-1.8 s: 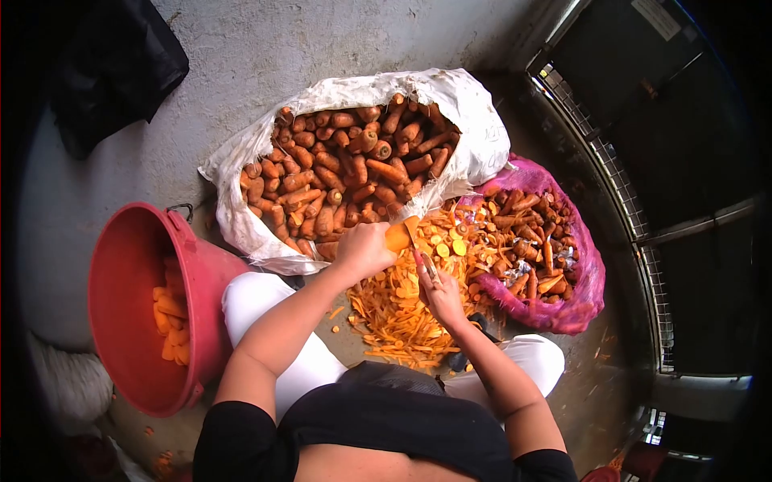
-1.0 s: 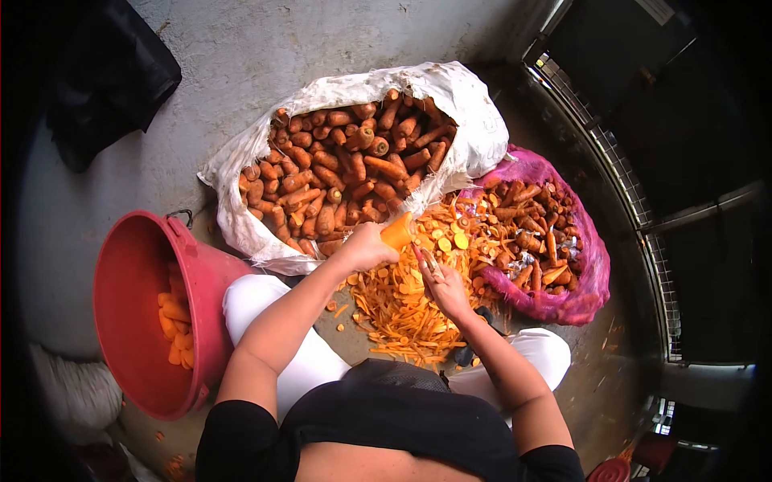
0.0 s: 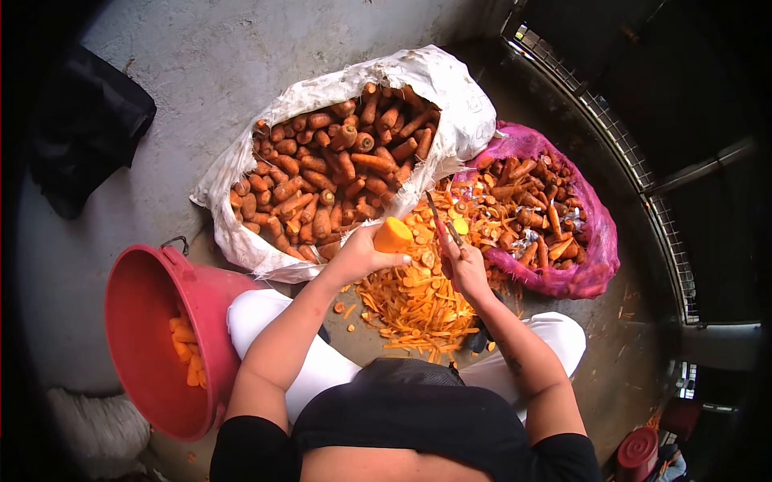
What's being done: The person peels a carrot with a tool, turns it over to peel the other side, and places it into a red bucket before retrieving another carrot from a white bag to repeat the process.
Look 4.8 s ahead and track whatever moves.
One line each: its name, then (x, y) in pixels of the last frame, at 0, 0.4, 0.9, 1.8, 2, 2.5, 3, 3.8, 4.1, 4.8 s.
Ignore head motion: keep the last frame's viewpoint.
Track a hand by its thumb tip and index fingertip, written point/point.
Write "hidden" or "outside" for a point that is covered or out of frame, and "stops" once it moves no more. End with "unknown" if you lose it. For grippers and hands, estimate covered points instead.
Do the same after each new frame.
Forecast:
short peeled carrot: (391, 237) (388, 237) (390, 232) (390, 232) (381, 231) (377, 238) (384, 237) (133, 312) hidden hidden
pink-handled knife: (442, 235) (426, 253) (412, 257) (411, 251) (441, 250) (447, 247) (445, 241) (441, 244) (435, 243) (450, 235)
white Y-shaped peeler: (455, 236) (440, 262) (429, 278) (428, 270) (448, 251) (465, 237) (463, 232) (457, 235) (454, 238) (467, 230)
left hand: (410, 260)/(408, 239) (386, 248)/(384, 228) (395, 242)/(391, 227) (395, 245)/(392, 230) (396, 247)/(395, 229) (365, 207)/(403, 227) (365, 205)/(394, 216) (121, 330)/(121, 305) (130, 299)/(136, 271) (321, 227)/(320, 234)
right hand: (445, 235)/(435, 242) (427, 260)/(422, 262) (416, 274)/(422, 273) (420, 263)/(420, 255) (441, 252)/(443, 251) (452, 235)/(451, 230) (448, 229)/(462, 225) (443, 230)/(433, 228) (442, 232)/(432, 244) (456, 229)/(451, 242)

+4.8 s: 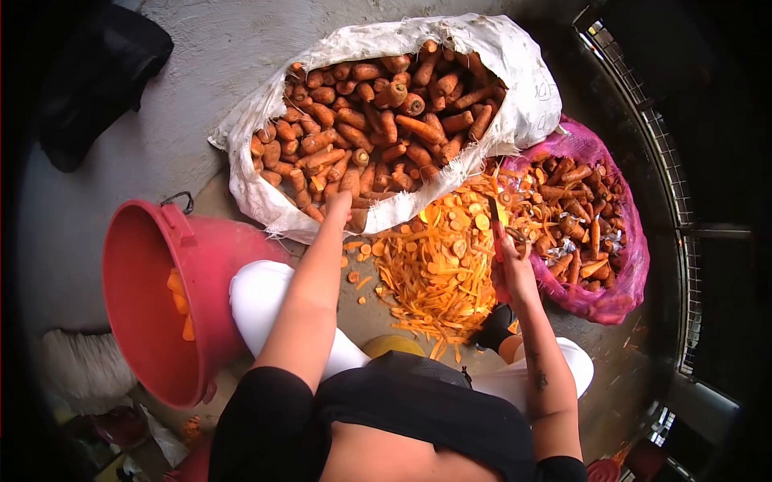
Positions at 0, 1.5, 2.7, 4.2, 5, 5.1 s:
large thick carrot: (356, 218) (430, 254) (445, 231) (436, 229) (462, 242) (464, 260)
pink-handled knife: (497, 241) (507, 251) (486, 254) (473, 252) (466, 255) (465, 259)
white Y-shaped peeler: (516, 241) (522, 255) (496, 273) (482, 262) (489, 249) (493, 245)
left hand: (349, 191)/(347, 198) (378, 199)/(442, 222) (429, 251)/(423, 212) (448, 244)/(442, 211) (444, 219)/(454, 210) (461, 277)/(459, 222)
right hand: (506, 237)/(495, 248) (516, 248)/(501, 265) (487, 269)/(483, 260) (475, 261)/(475, 273) (481, 251)/(487, 251) (483, 248)/(486, 249)

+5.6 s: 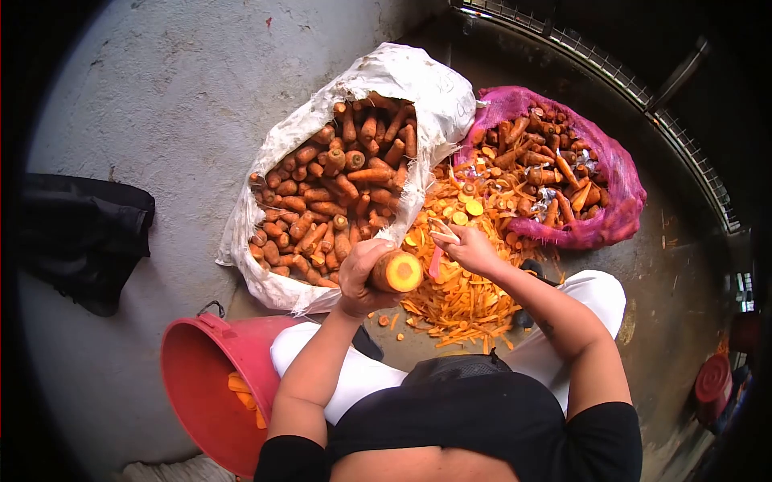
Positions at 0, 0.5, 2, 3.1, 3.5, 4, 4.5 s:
large thick carrot: (391, 272) (385, 253) (403, 247) (400, 246) (401, 249) (393, 252) (400, 256)
pink-handled knife: (437, 257) (438, 249) (430, 254) (430, 256) (431, 253) (474, 256) (426, 266)
white Y-shaped peeler: (444, 234) (443, 256) (453, 283) (454, 287) (452, 274) (483, 260) (451, 296)
left hand: (414, 293)/(389, 246) (374, 250)/(385, 239) (405, 262)/(391, 235) (409, 257)/(394, 234) (403, 264)/(389, 239) (410, 261)/(394, 236) (412, 268)/(400, 241)
right hand: (435, 239)/(446, 248) (443, 261)/(451, 261) (444, 279)/(458, 278) (448, 280)/(462, 279) (444, 270)/(446, 265) (477, 263)/(482, 271) (445, 288)/(465, 287)

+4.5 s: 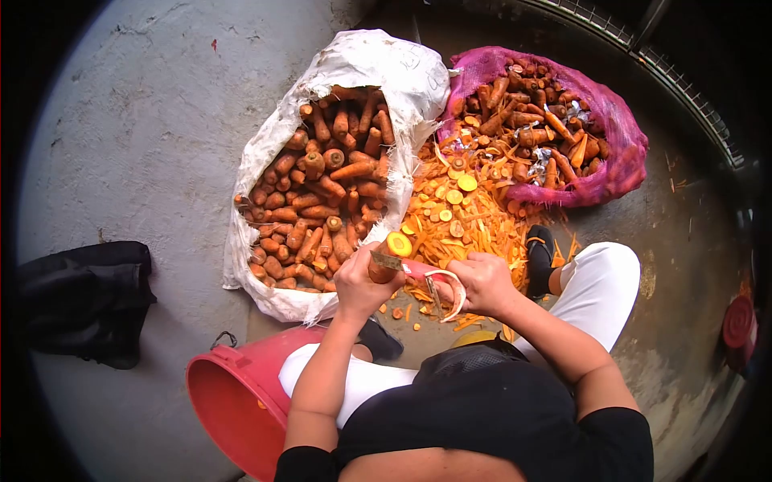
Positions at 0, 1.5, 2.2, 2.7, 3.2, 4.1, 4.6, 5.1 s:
large thick carrot: (386, 260) (381, 261) (383, 269) (367, 288) (372, 273) (373, 261) (392, 268) (400, 259)
pink-handled knife: (414, 268) (407, 263) (483, 239) (457, 237) (454, 236) (459, 255) stops
white Y-shaped peeler: (445, 295) (445, 286) (487, 243) (471, 243) (468, 245) (459, 199) (436, 147) (447, 156)
left hand: (401, 270)/(382, 245) (398, 273)/(380, 248) (400, 277)/(384, 253) (393, 280)/(364, 261) (395, 273)/(372, 252) (353, 234)/(379, 236) (363, 244)/(417, 248) (369, 229)/(421, 233)
right hand: (438, 288)/(459, 283) (436, 283)/(454, 277) (489, 251)/(495, 253) (466, 247)/(479, 249) (463, 250)/(473, 250) (448, 209)/(456, 200) (455, 140)/(442, 149) (457, 141)/(447, 147)

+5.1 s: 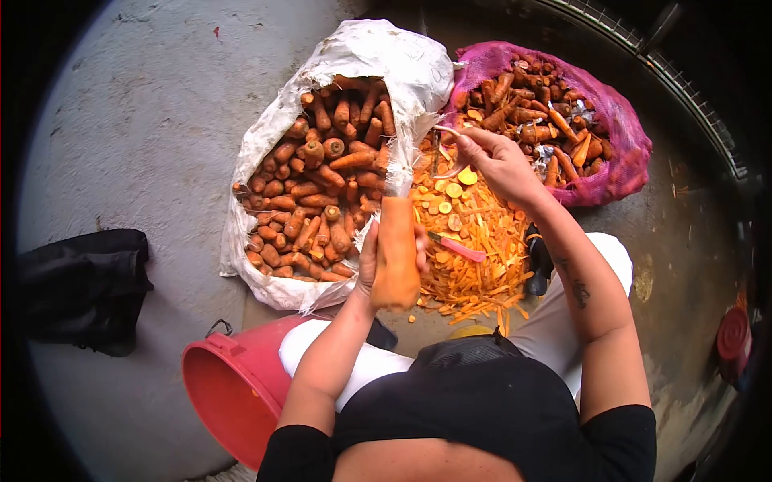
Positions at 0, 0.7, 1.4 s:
large thick carrot: (396, 253) (402, 253) (415, 266)
white Y-shaped peeler: (448, 151) (437, 229) (421, 265)
left hand: (365, 222)/(418, 227) (378, 229)/(407, 228) (398, 229)/(426, 236)
right hand: (458, 136)/(447, 141) (425, 196)/(441, 207) (413, 233)/(440, 244)

